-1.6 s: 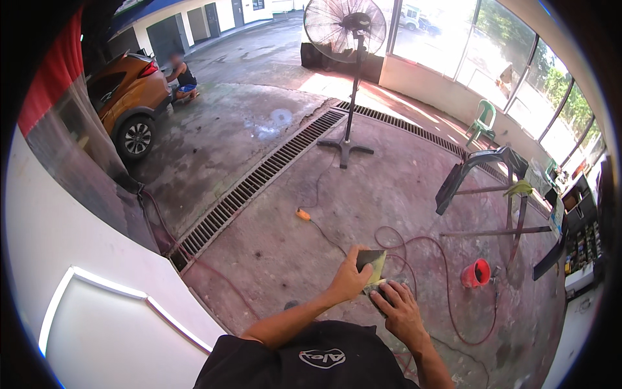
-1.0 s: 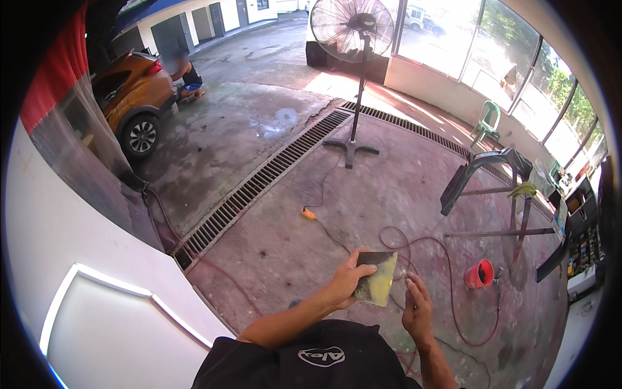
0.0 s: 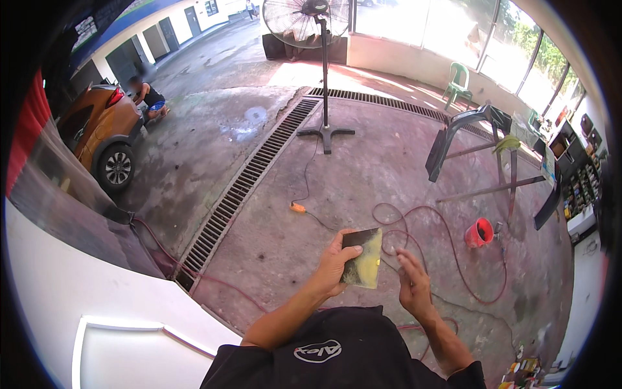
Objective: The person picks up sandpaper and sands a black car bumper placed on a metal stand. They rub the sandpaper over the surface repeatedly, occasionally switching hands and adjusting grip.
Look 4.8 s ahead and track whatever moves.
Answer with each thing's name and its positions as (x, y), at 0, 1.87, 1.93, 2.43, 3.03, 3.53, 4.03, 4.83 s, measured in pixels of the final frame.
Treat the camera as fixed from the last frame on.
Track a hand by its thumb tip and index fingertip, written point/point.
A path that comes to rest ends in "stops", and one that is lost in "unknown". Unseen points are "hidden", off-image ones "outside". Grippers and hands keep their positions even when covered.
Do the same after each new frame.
dark square sheet with large yellow patch: (362, 258) (368, 267) (366, 263) (390, 242) (461, 261) (496, 223) (511, 205) (532, 183)
dark sheet with small yellow smear on edge: (400, 263) (412, 279) (417, 272) (427, 271) (491, 275) (509, 235) (529, 212) (539, 199)
left hand: (356, 247)/(356, 232) (371, 262)/(376, 246) (364, 254)/(367, 237) (389, 237)/(384, 223) (461, 253)/(462, 245) (497, 219)/(496, 212) (511, 201)/(509, 197) (532, 179)/(528, 176)
right hand: (394, 276)/(393, 257) (414, 271)/(416, 261) (417, 268)/(420, 262) (434, 294)/(425, 280) (485, 286)/(490, 269) (503, 253)/(508, 231) (527, 222)/(530, 208) (537, 207)/(537, 196)

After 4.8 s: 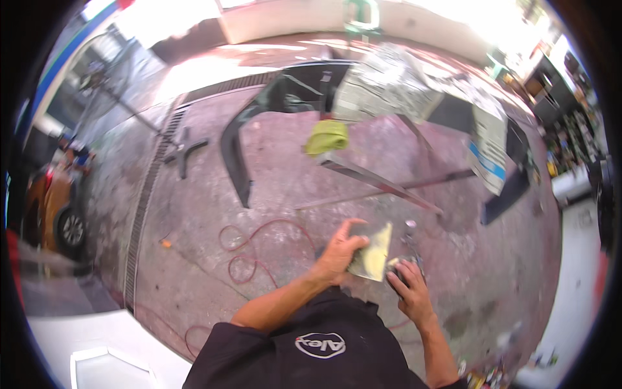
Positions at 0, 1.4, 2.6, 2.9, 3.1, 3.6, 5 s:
dark square sheet with large yellow patch: (370, 250) (422, 141) (427, 145) (416, 151) (390, 161) (374, 187) (381, 212)
dark sheet with small yellow smear on edge: (404, 272) (470, 171) (460, 162) (470, 170) (473, 162) (481, 145) (470, 127)
left hand: (366, 242)/(367, 225) (422, 135)/(417, 125) (429, 138)/(424, 128) (415, 144)/(409, 134) (390, 155)/(384, 147) (373, 182)/(368, 175) (380, 208)/(376, 201)
right hand: (398, 286)/(389, 272) (460, 186)/(465, 167) (453, 182)/(454, 164) (463, 186)/(463, 168) (465, 176)/(466, 158) (469, 155)/(471, 139) (462, 136)/(463, 122)

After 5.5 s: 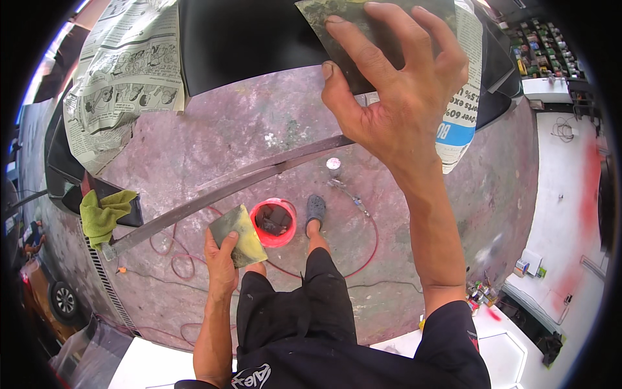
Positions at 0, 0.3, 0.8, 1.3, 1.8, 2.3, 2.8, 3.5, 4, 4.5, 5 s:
dark square sheet with large yellow patch: (238, 236) (239, 238) (240, 242) (238, 244) (238, 244) (234, 239) (224, 245) (227, 246) (230, 246) stops
dark sheet with small yellow smear on edge: (376, 37) (379, 38) (364, 72) (353, 65) (353, 64) (346, 54) (326, 31) (325, 33) (327, 31) (306, 68) (302, 65)
left hand: (234, 234)/(228, 220) (235, 235)/(229, 221) (236, 238)/(231, 224) (235, 241)/(230, 226) (235, 240)/(229, 226) (229, 238)/(223, 223) (220, 243)/(215, 229) (223, 243)/(218, 228) (225, 244)/(221, 229) stops
right hand: (350, 70)/(341, 31) (353, 60)/(345, 26) (333, 104)/(319, 74) (321, 97)/(306, 67) (319, 98)/(304, 67) (305, 96)/(290, 62) (283, 70)/(269, 36) (285, 72)/(267, 37) (285, 71)/(268, 38) (277, 107)/(254, 84) (271, 102)/(249, 83)

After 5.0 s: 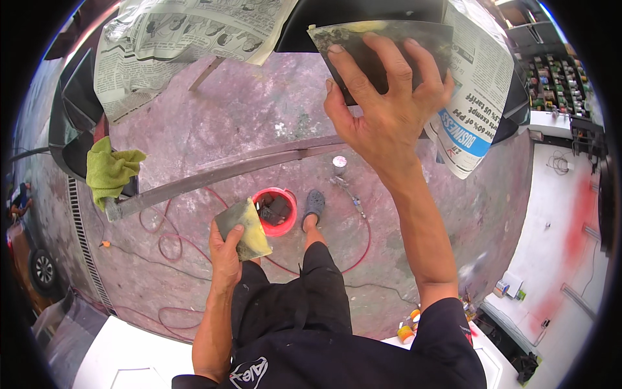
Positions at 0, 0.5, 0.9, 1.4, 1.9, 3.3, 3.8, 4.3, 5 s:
dark square sheet with large yellow patch: (243, 230) (243, 229) (244, 228) (245, 229) (248, 211) (243, 226) (243, 228) (249, 227) (206, 203)
dark sheet with small yellow smear on edge: (381, 59) (380, 59) (377, 58) (384, 63) (363, 74) (360, 68) (359, 69) (360, 65) (293, 257)
left hand: (240, 226)/(235, 211) (240, 225)/(236, 210) (240, 225)/(236, 210) (242, 225)/(239, 210) (244, 207)/(240, 188) (239, 223)/(234, 206) (239, 224)/(235, 207) (247, 224)/(240, 209) (203, 200)/(192, 177)
right hand: (339, 83)/(332, 60) (344, 83)/(330, 60) (342, 83)/(326, 59) (342, 90)/(333, 62) (329, 103)/(313, 81) (328, 96)/(311, 75) (328, 97)/(312, 76) (329, 97)/(315, 73) (316, 268)/(274, 268)

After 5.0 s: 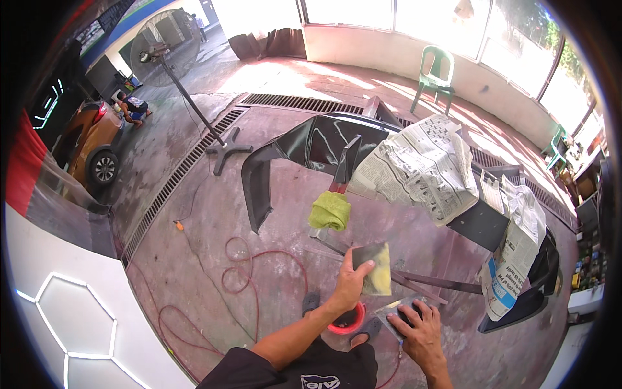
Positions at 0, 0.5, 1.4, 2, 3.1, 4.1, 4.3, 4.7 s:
dark square sheet with large yellow patch: (372, 269) (343, 274) (400, 261) (395, 253) (368, 263) (402, 243) (417, 235) (426, 230)
dark sheet with small yellow smear on edge: (401, 317) (391, 314) (471, 299) (463, 307) (426, 319) (476, 294) (487, 284) (491, 277)
left hand: (375, 266)/(372, 253) (343, 268)/(351, 253) (401, 253)/(403, 242) (395, 244)/(402, 231) (371, 255)/(379, 243) (402, 234)/(406, 221) (418, 225)/(419, 211) (427, 222)/(425, 205)
right hand: (406, 330)/(391, 317) (395, 330)/(390, 310) (472, 312)/(472, 295) (447, 318)/(464, 302) (417, 321)/(429, 312) (457, 302)/(474, 288) (467, 293)/(483, 278) (472, 289)/(487, 272)

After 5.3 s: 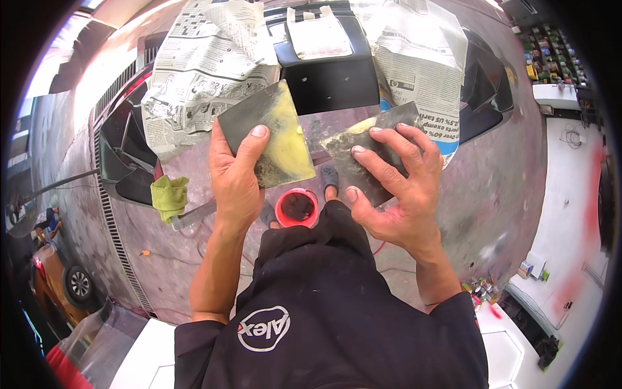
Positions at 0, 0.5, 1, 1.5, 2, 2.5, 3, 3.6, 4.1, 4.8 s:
dark square sheet with large yellow patch: (266, 135) (264, 142) (238, 168) (231, 188) (231, 186) (233, 187) stops
dark sheet with small yellow smear on edge: (374, 151) (361, 153) (381, 132) (376, 95) (374, 92) (375, 93) (373, 90) (376, 91) (374, 92) (371, 90)
left hand: (258, 127)/(250, 102) (252, 138)/(242, 109) (223, 163)/(212, 137) (219, 185)/(210, 161) (219, 184)/(211, 162) (221, 184)/(214, 163) (222, 186)/(216, 165) (223, 188)/(217, 168) stops
right hand: (356, 191)/(358, 157) (354, 196)/(349, 163) (359, 153)/(365, 127) (348, 114)/(357, 83) (342, 107)/(347, 81) (343, 108)/(348, 81) (342, 106)/(347, 79) (344, 107)/(349, 80) (342, 108)/(347, 82) (338, 107)/(343, 83)

